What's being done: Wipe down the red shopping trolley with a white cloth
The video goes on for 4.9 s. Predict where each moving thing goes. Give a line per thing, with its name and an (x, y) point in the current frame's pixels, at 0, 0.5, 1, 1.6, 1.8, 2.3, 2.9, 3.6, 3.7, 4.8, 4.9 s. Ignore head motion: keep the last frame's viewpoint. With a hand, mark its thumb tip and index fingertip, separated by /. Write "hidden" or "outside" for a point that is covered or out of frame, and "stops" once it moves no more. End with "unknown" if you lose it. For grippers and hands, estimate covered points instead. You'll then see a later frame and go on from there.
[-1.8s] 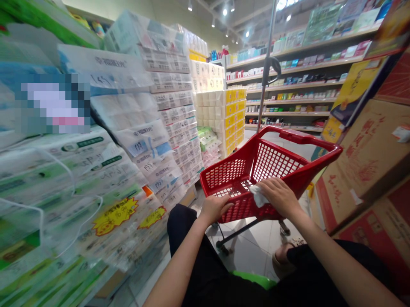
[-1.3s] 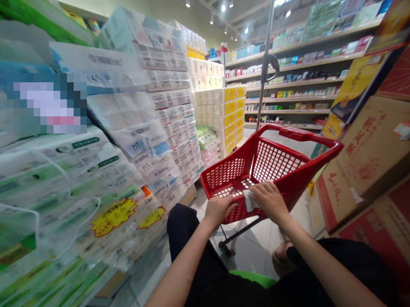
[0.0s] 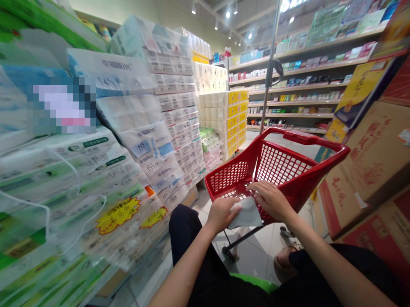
red shopping trolley: (265, 177) (263, 175) (264, 176) (261, 178) (259, 181) (251, 177) (247, 178) (249, 182) (249, 182) (253, 185) (252, 184)
white cloth: (245, 213) (255, 208) (234, 216) (220, 211) (235, 222) (251, 220) (239, 217) (244, 225) (236, 199) (228, 186) (226, 180)
left hand: (240, 208)/(240, 199) (254, 202)/(251, 198) (232, 214)/(237, 204) (218, 204)/(223, 202) (230, 211)/(236, 208) (249, 212)/(252, 208) (234, 211)/(239, 207) (237, 216)/(248, 214) (226, 198)/(236, 192) (232, 191)/(235, 188) (228, 183)/(231, 181)
right hand: (256, 196)/(248, 191) (259, 190)/(259, 195) (265, 190)/(263, 194) (267, 189)/(265, 193) (276, 187)/(270, 188) (258, 209)/(255, 209) (264, 204)/(266, 210) (274, 213)/(274, 216) (274, 213)/(274, 216) (262, 215)/(265, 223) (261, 215)/(264, 223)

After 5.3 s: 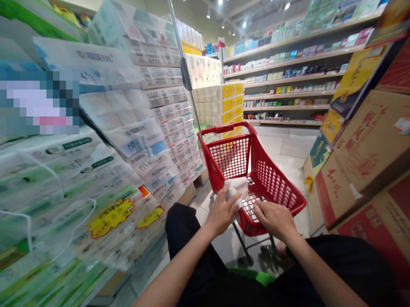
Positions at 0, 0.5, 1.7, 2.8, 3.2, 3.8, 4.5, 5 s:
red shopping trolley: (249, 178) (246, 176) (235, 174) (235, 176) (237, 174) (235, 174) (235, 176) (236, 177)
white cloth: (236, 191) (234, 210) (233, 228) (257, 211) (256, 210) (245, 226) (254, 193) (253, 225)
left hand: (238, 206)/(241, 194) (232, 196)/(236, 191) (233, 198)/(239, 193) (231, 207)/(232, 210) (224, 200)/(225, 203) (237, 216)/(236, 212) (236, 218)/(229, 217) (240, 223)/(233, 222)
right hand: (257, 206)/(260, 211) (250, 206)/(253, 205) (231, 215)/(234, 213) (260, 217)/(263, 213) (257, 216)/(260, 213) (246, 219)/(242, 213) (256, 189)/(251, 187) (254, 227)/(250, 217)

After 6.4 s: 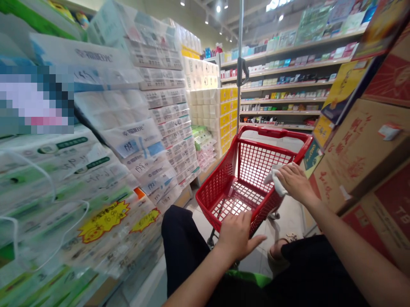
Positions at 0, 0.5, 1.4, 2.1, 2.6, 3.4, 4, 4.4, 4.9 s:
white cloth: (275, 179) (252, 201) (252, 196) (262, 207) (241, 227) (255, 230) (225, 221) (255, 229) (229, 219)
left hand: (267, 237)/(252, 215) (247, 206)/(246, 202) (257, 200)/(255, 187) (255, 191)/(254, 192) (237, 219)/(235, 216) (250, 221)/(245, 218) (226, 211)/(226, 206) (255, 222)/(249, 216) (228, 211)/(225, 205)
right hand: (278, 177)/(276, 175) (254, 194)/(254, 194) (246, 211)/(237, 201) (261, 183)/(259, 186) (261, 178)/(261, 182) (248, 197)/(250, 204) (253, 196)/(257, 204) (252, 195)/(257, 203) (260, 195)/(264, 203)

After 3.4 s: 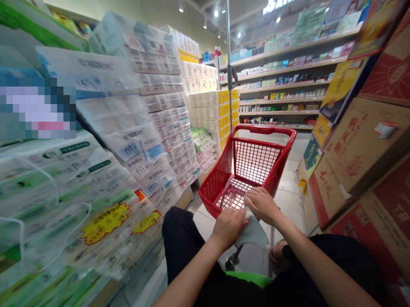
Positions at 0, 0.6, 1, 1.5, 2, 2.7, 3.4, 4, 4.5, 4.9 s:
red shopping trolley: (247, 177) (247, 178) (246, 176) (245, 178) (248, 176) (243, 174) (237, 175) (234, 176) stops
white cloth: (252, 230) (223, 221) (252, 229) (227, 219) (247, 220) (248, 223) (233, 202) (247, 213) (233, 203) (225, 197)
left hand: (247, 221)/(243, 218) (224, 211)/(224, 207) (252, 222)/(247, 216) (226, 211)/(224, 206) (243, 212)/(245, 206) (247, 214)/(243, 210) (232, 192)/(236, 188) (247, 202)/(247, 198) (233, 194)/(233, 190) (227, 187)/(226, 187)
right hand: (245, 197)/(247, 204) (250, 196)/(255, 204) (249, 195)/(255, 203) (257, 195)/(262, 203) (255, 208)/(257, 212) (263, 203)/(264, 207) (267, 206)/(260, 207) (256, 206)/(258, 214) (265, 210)/(262, 214) (260, 208)/(258, 213)

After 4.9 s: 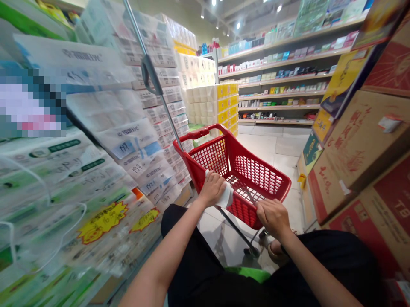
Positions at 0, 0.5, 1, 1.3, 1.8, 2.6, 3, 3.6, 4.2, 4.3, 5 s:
white cloth: (224, 195) (244, 219) (233, 213) (237, 219) (224, 207) (225, 213) (236, 212) (229, 211) (232, 223) (236, 222) (234, 219)
left hand: (226, 185)/(225, 184) (250, 208)/(246, 209) (235, 198)/(234, 203) (238, 207)/(238, 209) (244, 210)/(244, 199) (228, 205)/(230, 201) (240, 210)/(240, 204) (235, 208)/(235, 202) (233, 207)/(233, 198) (233, 208)/(231, 197) (218, 203)/(215, 208)
right hand: (259, 206)/(257, 211) (253, 210)/(254, 216) (270, 198)/(270, 204) (258, 197)/(260, 204) (243, 198)/(244, 201) (241, 202)/(244, 206) (239, 207)/(244, 208) (235, 208)/(237, 199) (229, 209)/(229, 205) (233, 208)/(234, 207) (230, 210)/(235, 211)

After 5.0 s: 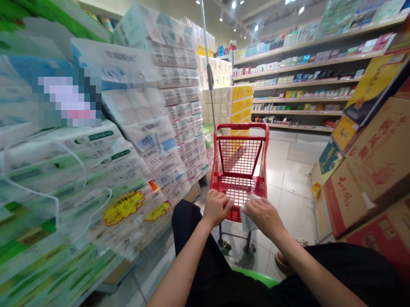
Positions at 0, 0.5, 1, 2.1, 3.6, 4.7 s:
red shopping trolley: (240, 174) (251, 178) (259, 176) (265, 176) stops
white cloth: (248, 218) (257, 217) (252, 217) (262, 207) (274, 191) (265, 218)
left hand: (233, 201)/(229, 206) (220, 197)/(219, 206) (249, 212)/(247, 214) (244, 212)/(234, 211) (245, 215)/(238, 212) (241, 216)/(243, 201)
right hand: (244, 209)/(248, 211) (255, 214)/(255, 213) (250, 205)/(250, 205) (258, 197)/(258, 195) (273, 193)/(267, 188) (257, 219)/(259, 213)

